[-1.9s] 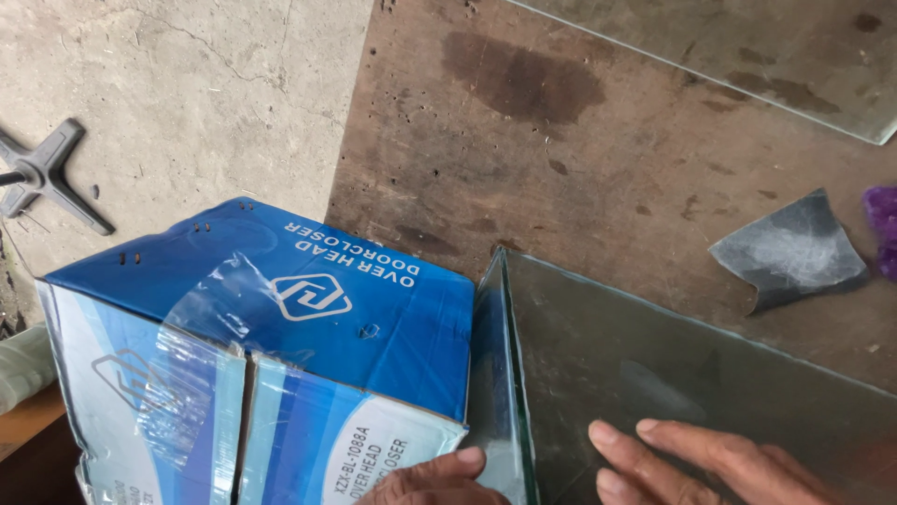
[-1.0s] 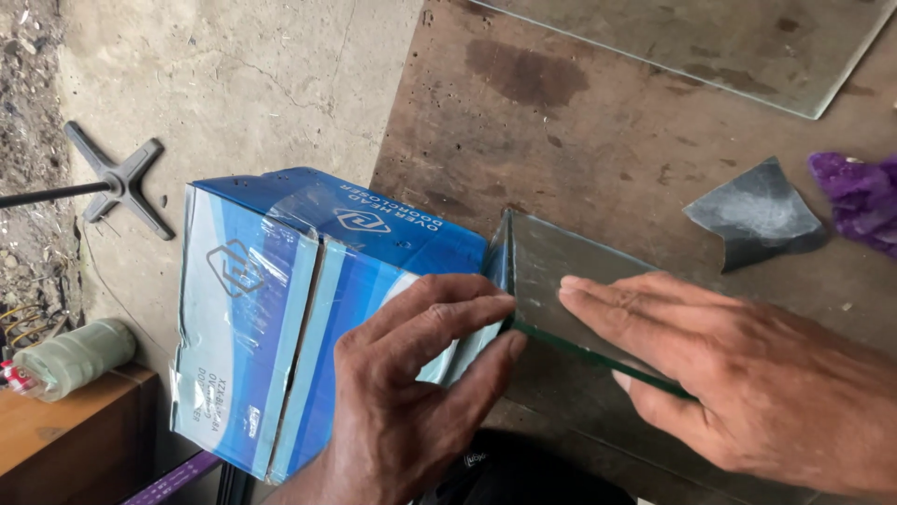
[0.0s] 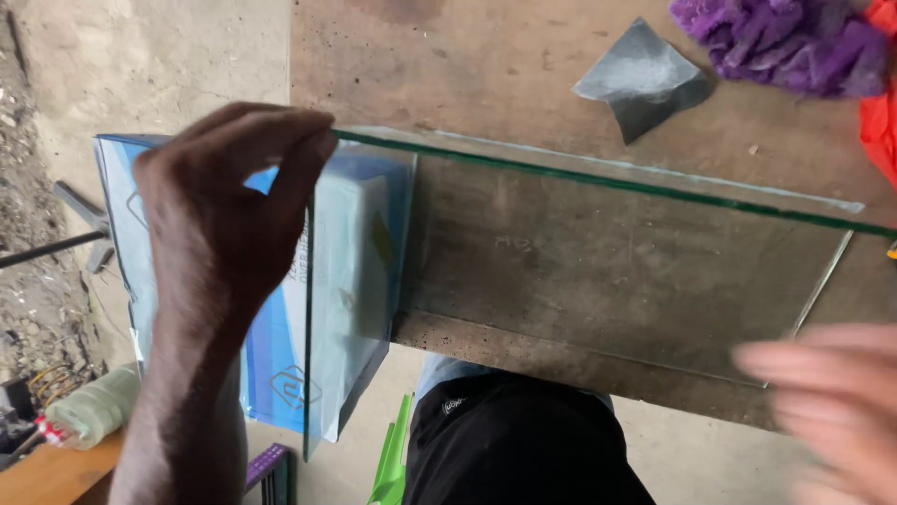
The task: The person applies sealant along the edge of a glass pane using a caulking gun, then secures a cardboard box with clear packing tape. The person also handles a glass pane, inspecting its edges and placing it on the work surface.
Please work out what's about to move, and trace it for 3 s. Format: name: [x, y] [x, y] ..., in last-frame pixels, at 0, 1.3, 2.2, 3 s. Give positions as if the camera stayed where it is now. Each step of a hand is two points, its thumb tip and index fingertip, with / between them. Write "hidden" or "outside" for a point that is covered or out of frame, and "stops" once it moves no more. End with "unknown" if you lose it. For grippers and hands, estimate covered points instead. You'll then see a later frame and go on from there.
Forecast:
long rectangular glass pane: [631, 171] [622, 197] [641, 223] [636, 193]
short glass side pane: [357, 281] [364, 299] [365, 332] [373, 299]
left hand: [327, 132]/[330, 127] [327, 144]/[336, 129] [258, 157]/[341, 139] [327, 148]/[343, 131]

